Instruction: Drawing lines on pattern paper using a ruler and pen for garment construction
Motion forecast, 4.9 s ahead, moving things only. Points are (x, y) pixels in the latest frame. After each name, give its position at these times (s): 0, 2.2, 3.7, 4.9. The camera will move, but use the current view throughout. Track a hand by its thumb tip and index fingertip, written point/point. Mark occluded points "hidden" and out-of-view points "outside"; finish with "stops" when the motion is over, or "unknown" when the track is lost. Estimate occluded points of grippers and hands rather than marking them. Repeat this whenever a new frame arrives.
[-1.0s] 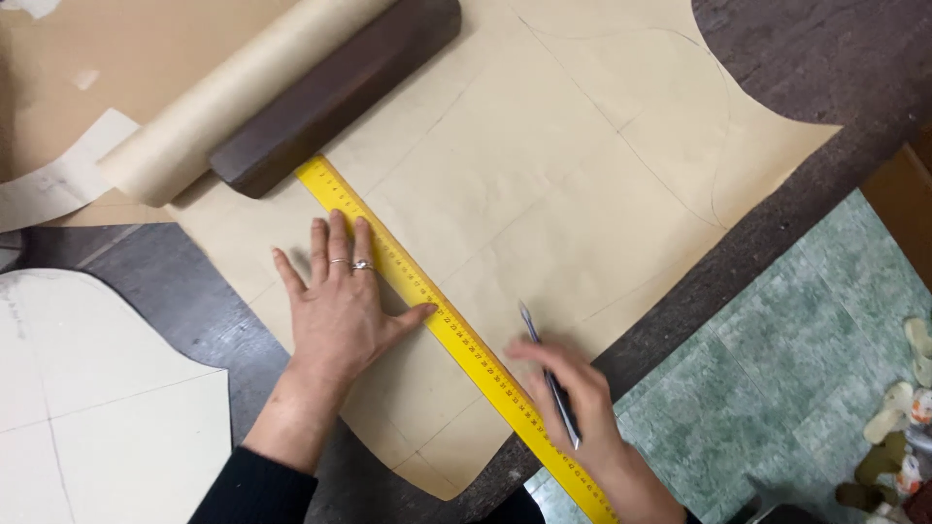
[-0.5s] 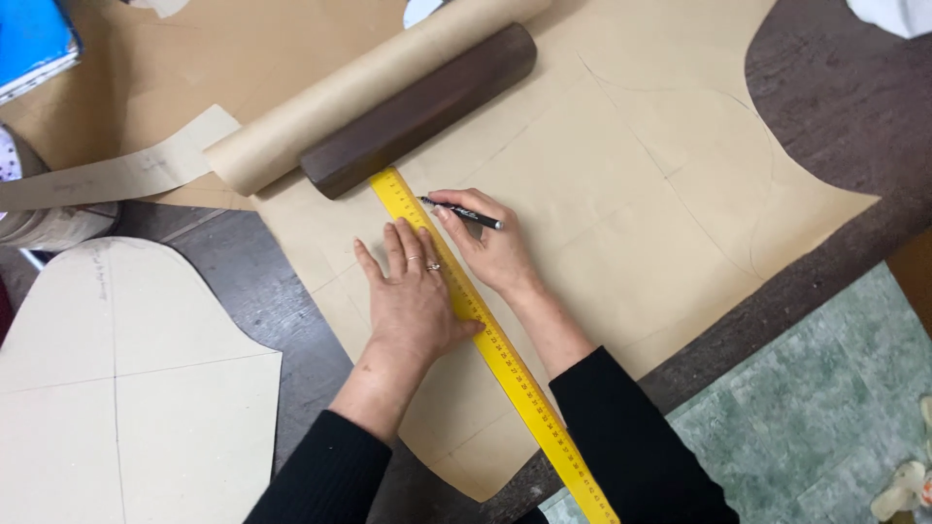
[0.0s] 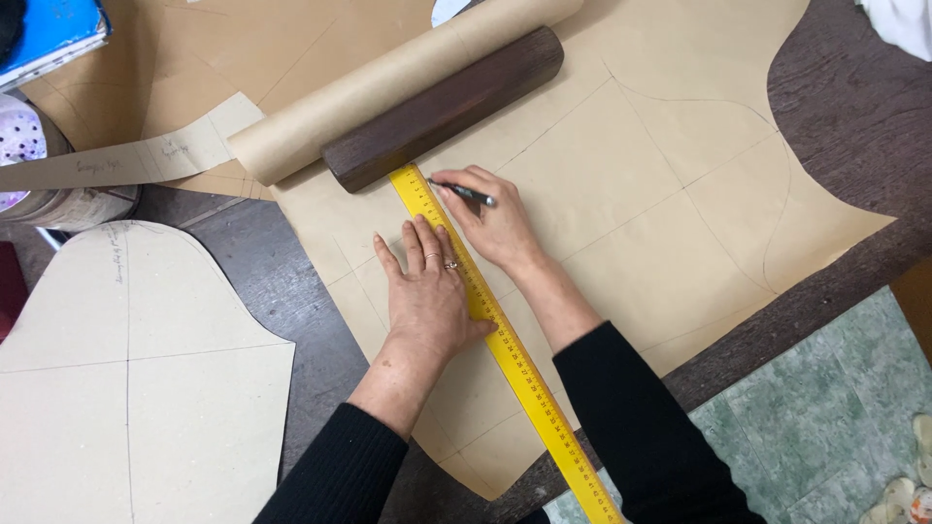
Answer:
yellow ruler: (504, 344) (468, 244) (508, 377) (456, 468)
black pen: (462, 191) (657, 173) (626, 305) (557, 294)
left hand: (492, 333)/(439, 232) outside (630, 378)/(573, 355) (461, 466)/(432, 457)
right hand: (443, 189)/(430, 177) (642, 213)/(627, 176) (617, 337)/(603, 307) (548, 312)/(529, 320)

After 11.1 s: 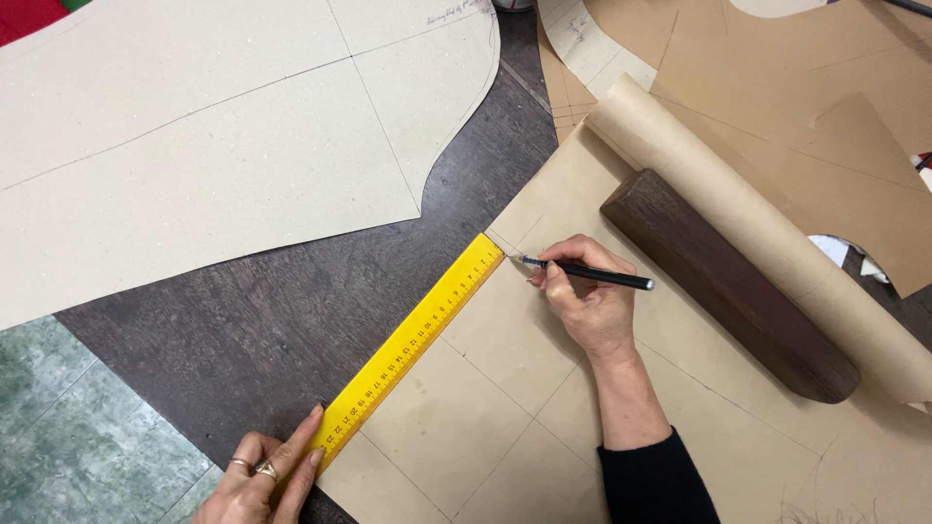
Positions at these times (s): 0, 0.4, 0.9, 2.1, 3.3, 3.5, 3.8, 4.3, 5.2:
black pen: (584, 271) (586, 272) (587, 271) (589, 270) (584, 270) (585, 271) (589, 273) (551, 331) (419, 455)
left hand: (306, 455)/(312, 407) (304, 462)/(314, 413) (306, 462)/(314, 409) (303, 453)/(311, 406) (304, 466)/(310, 417) (302, 464)/(312, 416) (302, 465)/(312, 415) (321, 465)/(317, 411) (326, 464)/(324, 413)
right hand: (547, 262)/(542, 263) (548, 261)/(543, 263) (548, 260)/(544, 262) (553, 260)/(548, 260) (547, 261)/(541, 262) (545, 263)/(542, 262) (552, 264)/(546, 266) (512, 327)/(507, 322) (382, 459)/(380, 447)

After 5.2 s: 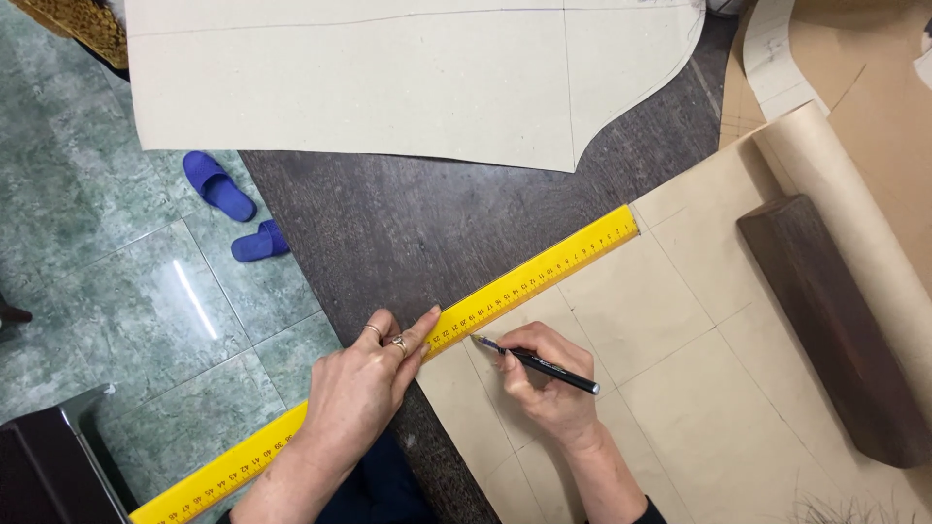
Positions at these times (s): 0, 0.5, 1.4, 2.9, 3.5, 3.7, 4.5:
yellow ruler: (415, 346) (417, 348) (414, 347) (736, 398) (743, 374) (739, 368) (748, 372)
black pen: (536, 364) (537, 363) (542, 364) (533, 444) outside outside outside
left hand: (424, 354)/(434, 311) (425, 356)/(434, 310) (422, 355)/(434, 311) (670, 332)/(683, 310) (649, 320)/(680, 272) (646, 322)/(685, 272) (645, 317)/(674, 264)
right hand: (504, 355)/(498, 348) (504, 354)/(498, 349) (509, 353)/(503, 355) (555, 455)/(539, 469) outside outside outside

